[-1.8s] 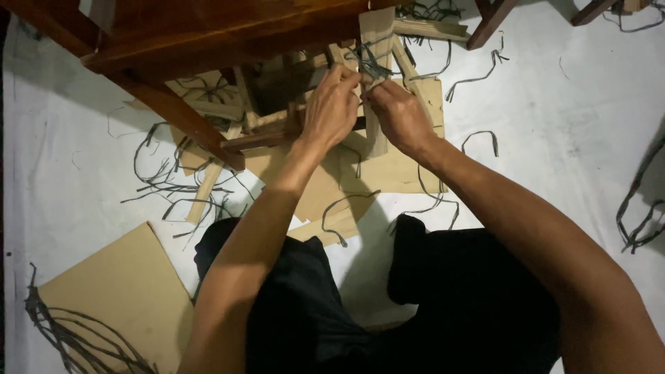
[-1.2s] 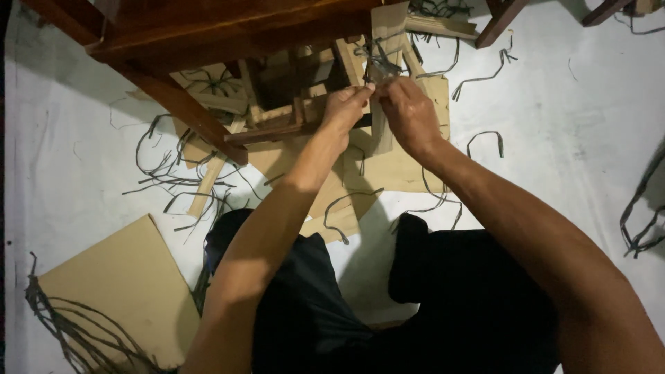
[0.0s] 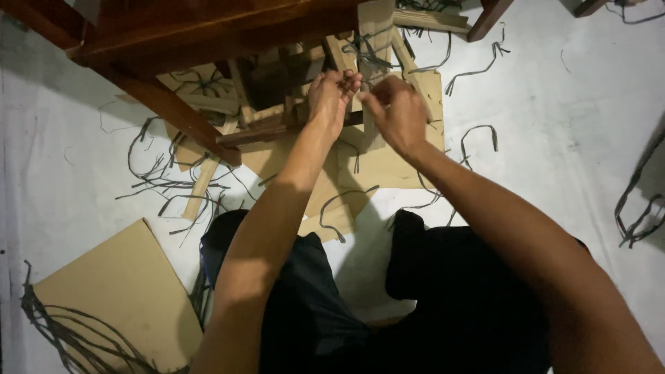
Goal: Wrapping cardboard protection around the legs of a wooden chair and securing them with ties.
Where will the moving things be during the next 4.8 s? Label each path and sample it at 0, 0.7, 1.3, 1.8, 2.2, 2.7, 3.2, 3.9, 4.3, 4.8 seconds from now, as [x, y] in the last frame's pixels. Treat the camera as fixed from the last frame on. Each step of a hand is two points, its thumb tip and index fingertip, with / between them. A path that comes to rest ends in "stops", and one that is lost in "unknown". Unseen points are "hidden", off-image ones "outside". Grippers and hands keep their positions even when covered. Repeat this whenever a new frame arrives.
grey raffia tie: [364, 87] [365, 79] [371, 85] [371, 87] [373, 88] [370, 78] [372, 76] [382, 93] stops
grey raffia tie: [420, 208] [420, 208] [420, 208] [420, 208] [420, 208] [420, 208] [420, 208] [420, 208] [447, 205] [398, 90]
left hand: [340, 73]/[338, 73] [340, 71]/[335, 63] [359, 77]/[358, 80] [360, 80]/[364, 81] [360, 84]/[362, 81] [359, 81]/[355, 77] [359, 82]/[358, 80] [325, 142]/[323, 132] [320, 166]/[321, 161] [346, 110]/[343, 116]
right hand: [364, 92]/[375, 92] [378, 83]/[382, 87] [367, 89]/[362, 94] [365, 90]/[360, 96] [369, 91]/[366, 89] [365, 85]/[359, 85] [372, 79]/[367, 93] [459, 168]/[464, 171] [448, 186]/[452, 190] [392, 91]/[390, 90]

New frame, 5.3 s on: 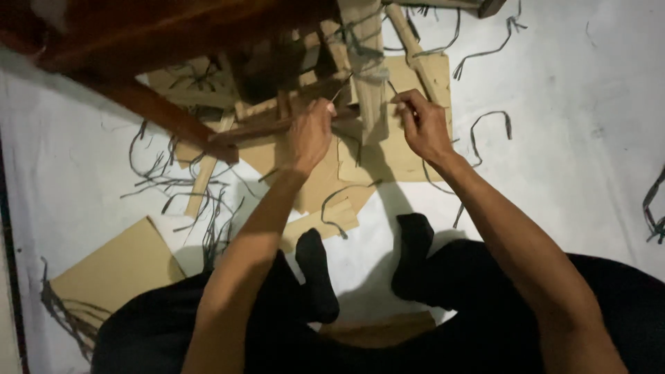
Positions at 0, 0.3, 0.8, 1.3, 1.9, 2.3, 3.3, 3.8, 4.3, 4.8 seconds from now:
grey raffia tie: [389, 85] [362, 112] [346, 100] [347, 91] [351, 93] [364, 93] [362, 91] [361, 101] [365, 95] [371, 94]
left hand: [328, 109]/[331, 112] [334, 119]/[338, 119] [361, 102]/[361, 104] [349, 90]/[350, 88] [345, 83]/[353, 85] [329, 73]/[340, 75] [351, 83]/[345, 90] [356, 89]/[362, 95] [359, 92]/[360, 89] [356, 93]/[354, 90]
right hand: [403, 107]/[396, 102] [382, 102]/[375, 93] [365, 110]/[351, 91] [363, 104]/[359, 96] [366, 100]/[368, 97] [394, 89]/[396, 92] [374, 94]/[375, 100] [354, 111]/[350, 114] [372, 100]/[366, 96] [368, 94]/[362, 95]

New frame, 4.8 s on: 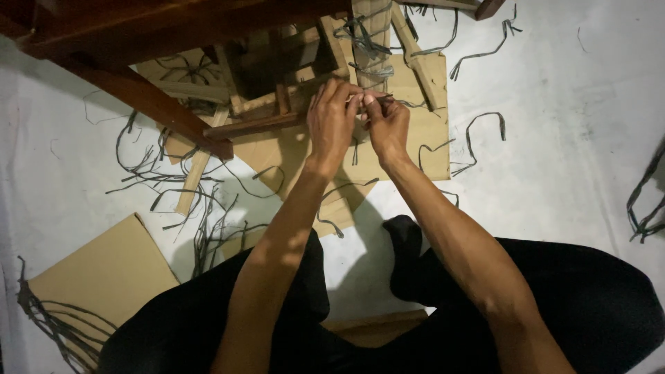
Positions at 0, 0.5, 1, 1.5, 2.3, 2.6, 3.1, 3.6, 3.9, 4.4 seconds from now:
grey raffia tie: [374, 97] [388, 104] stops
grey raffia tie: [355, 150] [355, 150] [355, 150] [332, 151] [358, 161] [362, 155] [394, 71] [401, 99] [375, 121] [367, 120]
left hand: [358, 96]/[356, 92] [343, 85]/[340, 84] [313, 99]/[311, 97] [291, 115]/[291, 115] [342, 159]/[347, 171] [358, 147]/[358, 152] [343, 90]/[338, 83] [346, 107]/[341, 100] [348, 114]/[347, 114] [360, 132]/[359, 131]
right hand: [368, 96]/[362, 98] [405, 110]/[400, 116] [367, 172]/[363, 159] [339, 193]/[342, 189] [382, 150]/[383, 144] [372, 149]/[366, 158] [408, 65]/[407, 72] [404, 106]/[409, 109] [391, 137]/[390, 130] [375, 121]/[373, 111]

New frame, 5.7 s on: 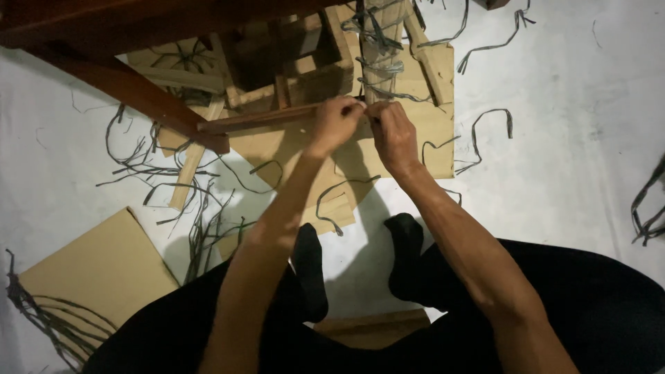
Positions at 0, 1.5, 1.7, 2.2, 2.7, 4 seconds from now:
left hand: [362, 104]/[359, 105] [339, 85]/[347, 94] [338, 84]/[342, 90] [341, 83]/[344, 89] [367, 104]/[364, 103] [365, 106]/[369, 109]
right hand: [371, 116]/[371, 112] [391, 116]/[393, 119] [385, 118]/[390, 121] [383, 109]/[386, 118] [379, 113]/[372, 123] [369, 119]/[365, 124]

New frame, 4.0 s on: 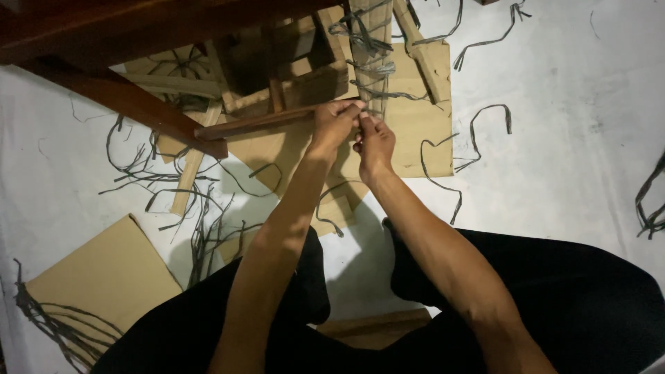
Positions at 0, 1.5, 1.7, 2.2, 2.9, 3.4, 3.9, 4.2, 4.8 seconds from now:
grey raffia tie: [429, 179] [429, 179] [429, 179] [423, 171] [389, 96] [388, 100] [366, 122] [358, 130] [357, 127]
left hand: [359, 104]/[363, 106] [348, 101]/[346, 98] [352, 100]/[349, 97] [322, 104]/[324, 92] [344, 135]/[342, 121] [347, 122]/[346, 125] [346, 127]/[346, 129] [350, 144]/[349, 141] [349, 126]/[355, 121]
right hand: [363, 116]/[359, 121] [387, 112]/[382, 117] [402, 117]/[397, 120] [423, 180]/[425, 177] [391, 98]/[388, 95] [388, 109]/[391, 106] [374, 137]/[376, 131] [368, 133]/[364, 125] [366, 138]/[358, 129]

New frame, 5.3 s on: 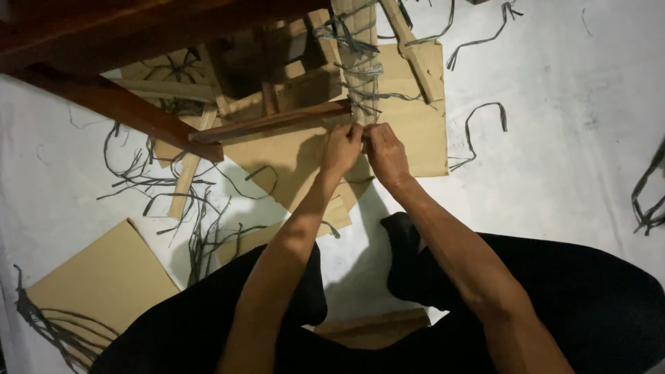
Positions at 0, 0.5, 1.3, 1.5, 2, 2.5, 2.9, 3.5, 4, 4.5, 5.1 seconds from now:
grey raffia tie: [364, 130] [363, 132] [364, 130] [364, 131] [362, 138] [366, 134] [363, 133] [370, 131] [369, 132] [370, 133] [378, 118]
left hand: [359, 124]/[356, 133] [336, 122]/[335, 126] [337, 119]/[335, 118] [340, 121]/[343, 122] [360, 123]/[360, 135] [357, 133]/[359, 128] [355, 132]/[353, 130] [361, 134]/[361, 130] [361, 137]/[365, 129] [351, 129]/[349, 128] [324, 173]/[320, 176]
right hand: [368, 140]/[366, 134] [377, 137]/[379, 135] [373, 126]/[373, 130] [373, 127]/[374, 132] [361, 142]/[356, 147] [369, 135]/[364, 140] [369, 130]/[362, 138] [374, 126]/[362, 137] [374, 126]/[363, 135] [386, 132]/[376, 137] [429, 157]/[429, 159]

